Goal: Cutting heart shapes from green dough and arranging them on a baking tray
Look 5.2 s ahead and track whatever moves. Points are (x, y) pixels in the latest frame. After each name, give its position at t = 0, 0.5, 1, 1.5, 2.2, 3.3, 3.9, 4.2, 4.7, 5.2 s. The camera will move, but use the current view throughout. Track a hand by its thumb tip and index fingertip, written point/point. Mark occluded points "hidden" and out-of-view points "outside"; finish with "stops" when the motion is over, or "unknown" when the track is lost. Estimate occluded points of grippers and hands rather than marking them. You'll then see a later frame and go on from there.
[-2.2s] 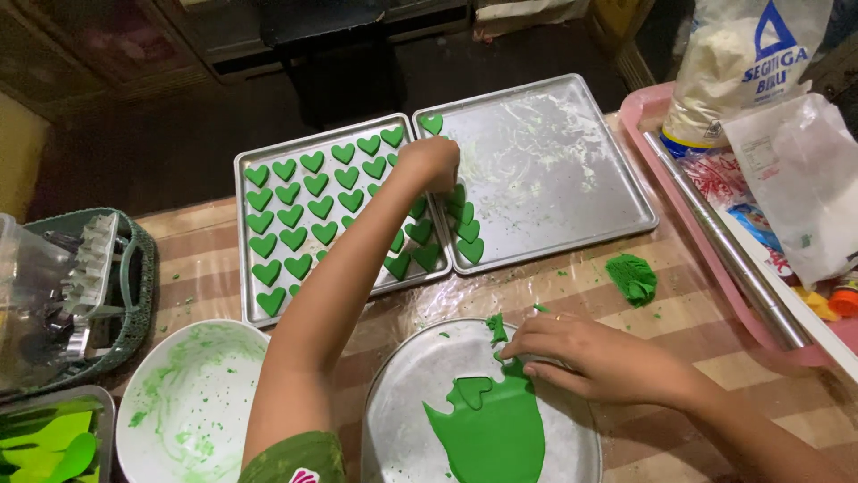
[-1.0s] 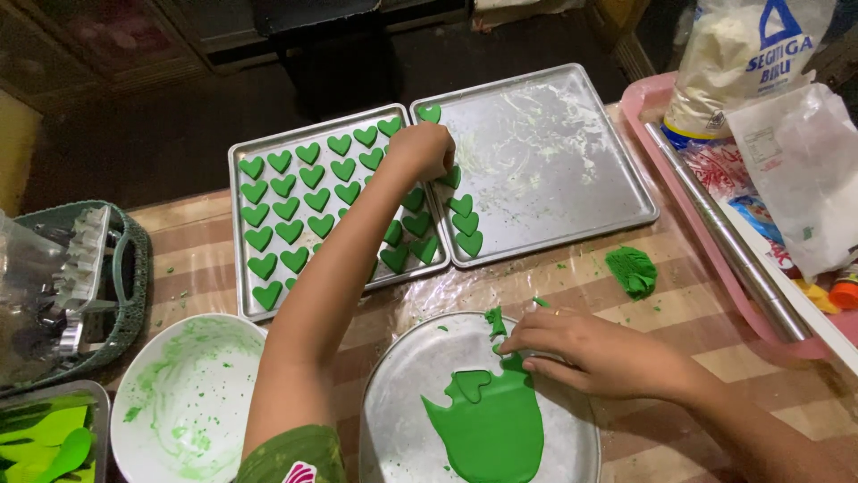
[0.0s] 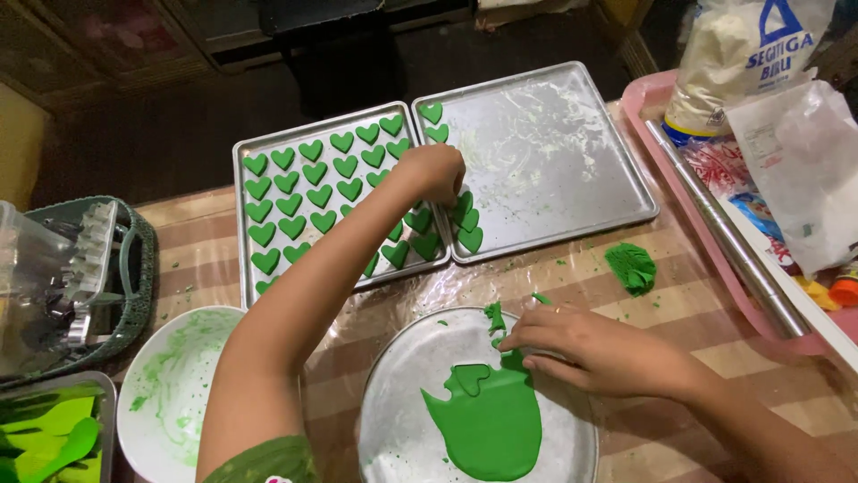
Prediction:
left hand: (445, 197)/(450, 196) (455, 200)/(456, 196) (453, 189)/(454, 191) (449, 182)/(452, 186) (452, 186)/(467, 189) (444, 188)/(467, 191) (448, 187)/(470, 183) (441, 202)/(445, 209) (454, 216)/(457, 214) (455, 216)/(459, 209)

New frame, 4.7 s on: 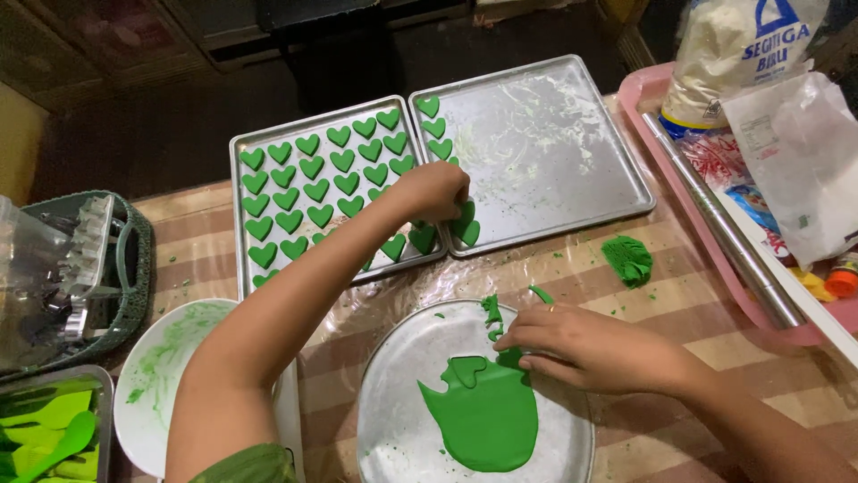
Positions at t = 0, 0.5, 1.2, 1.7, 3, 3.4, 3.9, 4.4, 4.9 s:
heart-shaped cookie cutter: (466, 369) (466, 369) (466, 369) (466, 369) (466, 376) (469, 382) (513, 331) (530, 352) (514, 386)
left hand: (452, 211)/(455, 209) (453, 210)/(457, 203) (449, 171)/(457, 172) (431, 383)/(440, 385) (459, 365)/(451, 361) (456, 358)/(452, 355) (467, 368)/(460, 351) (471, 384)/(465, 356) (454, 393)/(457, 376)
right hand: (521, 363)/(498, 355) (519, 364)/(497, 355) (521, 363)/(508, 356) (517, 310)/(503, 302) (475, 367)/(478, 362) (472, 365)/(481, 366) (527, 328)/(528, 327) (537, 334)/(538, 339) (527, 365)/(510, 359)

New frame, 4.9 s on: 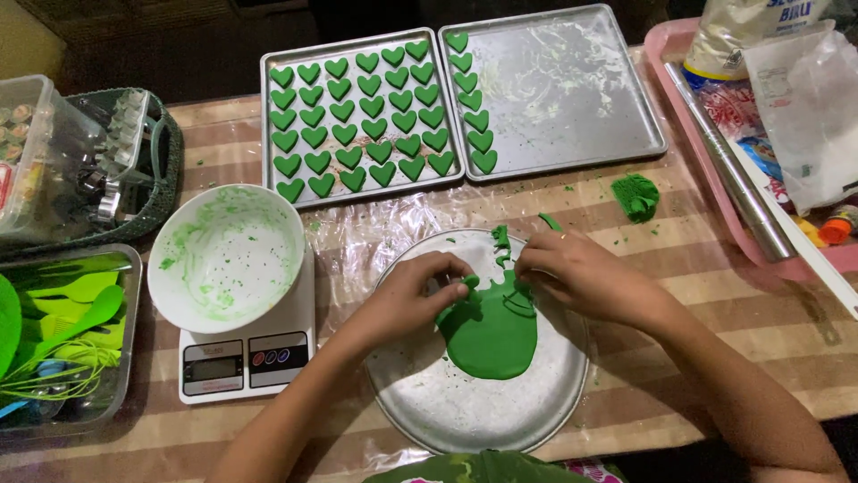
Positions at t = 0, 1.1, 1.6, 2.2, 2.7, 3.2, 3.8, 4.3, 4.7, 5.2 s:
green dough heart: (469, 282) (466, 283) (480, 308) (491, 308) (503, 287) (518, 201) (513, 157) stops
left hand: (465, 288)/(469, 277) (462, 289)/(467, 279) (485, 317)/(490, 310) (486, 319)/(489, 314) (486, 286)/(493, 271) (457, 290)/(462, 263) (434, 320)/(446, 301) (435, 322)/(448, 305) (437, 324)/(450, 310) (439, 327)/(450, 314)
right hand: (533, 281)/(517, 274) (527, 305)/(520, 282) (526, 303)/(526, 286) (531, 305)/(528, 289) (512, 294)/(496, 272) (531, 203)/(519, 185) (521, 148)/(515, 147) (518, 152)/(512, 152) stops

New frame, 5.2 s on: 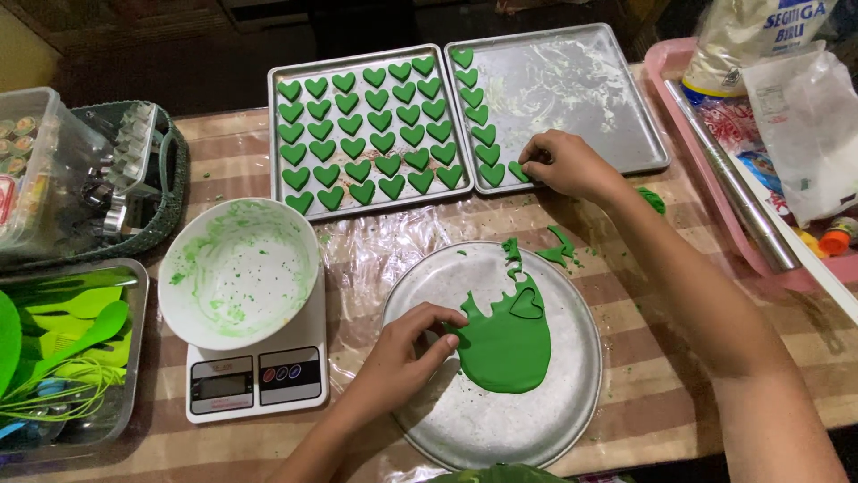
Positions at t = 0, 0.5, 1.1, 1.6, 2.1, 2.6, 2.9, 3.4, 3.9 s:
left hand: (454, 339)/(465, 325) (457, 340)/(468, 327) (455, 342)/(466, 328) (441, 328)/(448, 315) (444, 325)/(437, 293) stops
right hand: (526, 165)/(523, 166) (508, 149)/(503, 141) (499, 152)/(498, 143) (534, 249)/(526, 240) (524, 265)/(516, 256) (528, 260)/(523, 251) (527, 261)/(522, 253) (526, 262)/(520, 254) (545, 235)/(529, 223)

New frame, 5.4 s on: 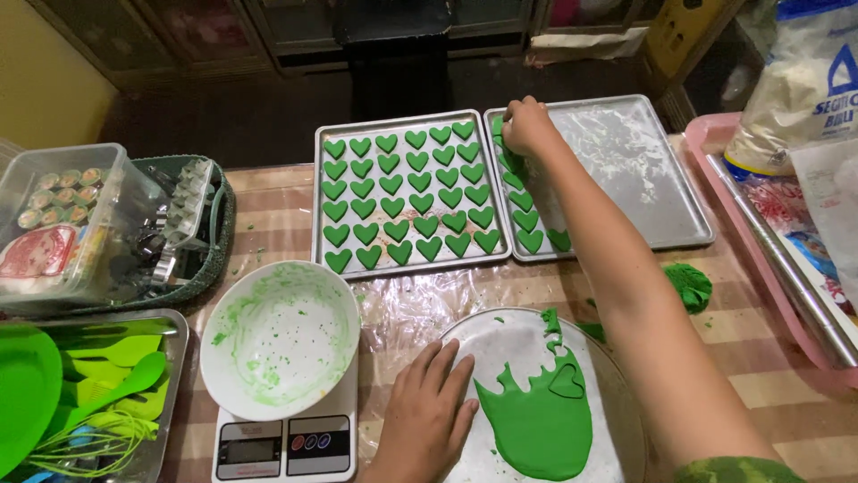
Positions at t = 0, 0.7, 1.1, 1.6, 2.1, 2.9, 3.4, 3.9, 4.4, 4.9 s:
green dough heart: (499, 125) (523, 140) (558, 213) stops
right hand: (507, 122)/(507, 119) (539, 135)/(523, 118) (567, 209)/(553, 194) (512, 141)/(505, 115) (513, 138)/(511, 133) (506, 119)/(506, 118) (516, 166)/(517, 156) (509, 145)/(511, 146) stops

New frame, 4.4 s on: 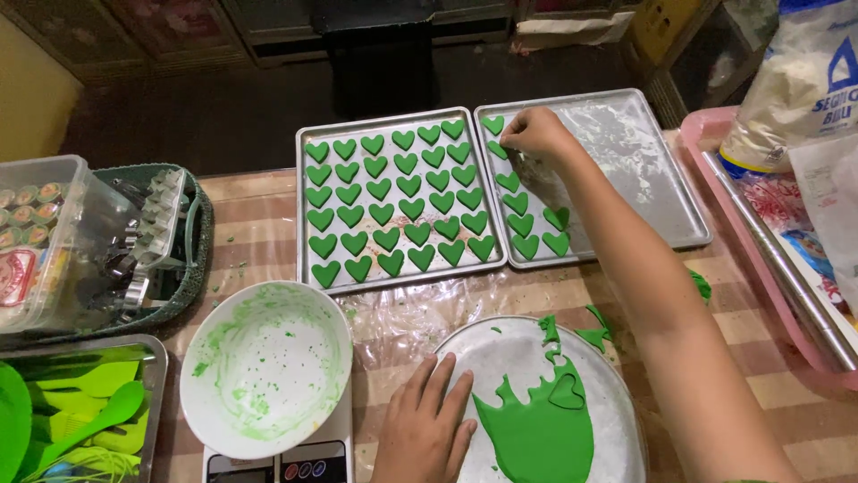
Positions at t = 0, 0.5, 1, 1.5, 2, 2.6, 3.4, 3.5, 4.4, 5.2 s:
right hand: (501, 140)/(506, 145) (499, 138)/(504, 142) (502, 140)/(503, 143) (517, 188)/(513, 174) (509, 164)/(508, 164) (511, 162)/(512, 162) (520, 205)/(518, 194) (521, 210)/(521, 199) (514, 189)/(516, 191) (527, 222)/(527, 217)

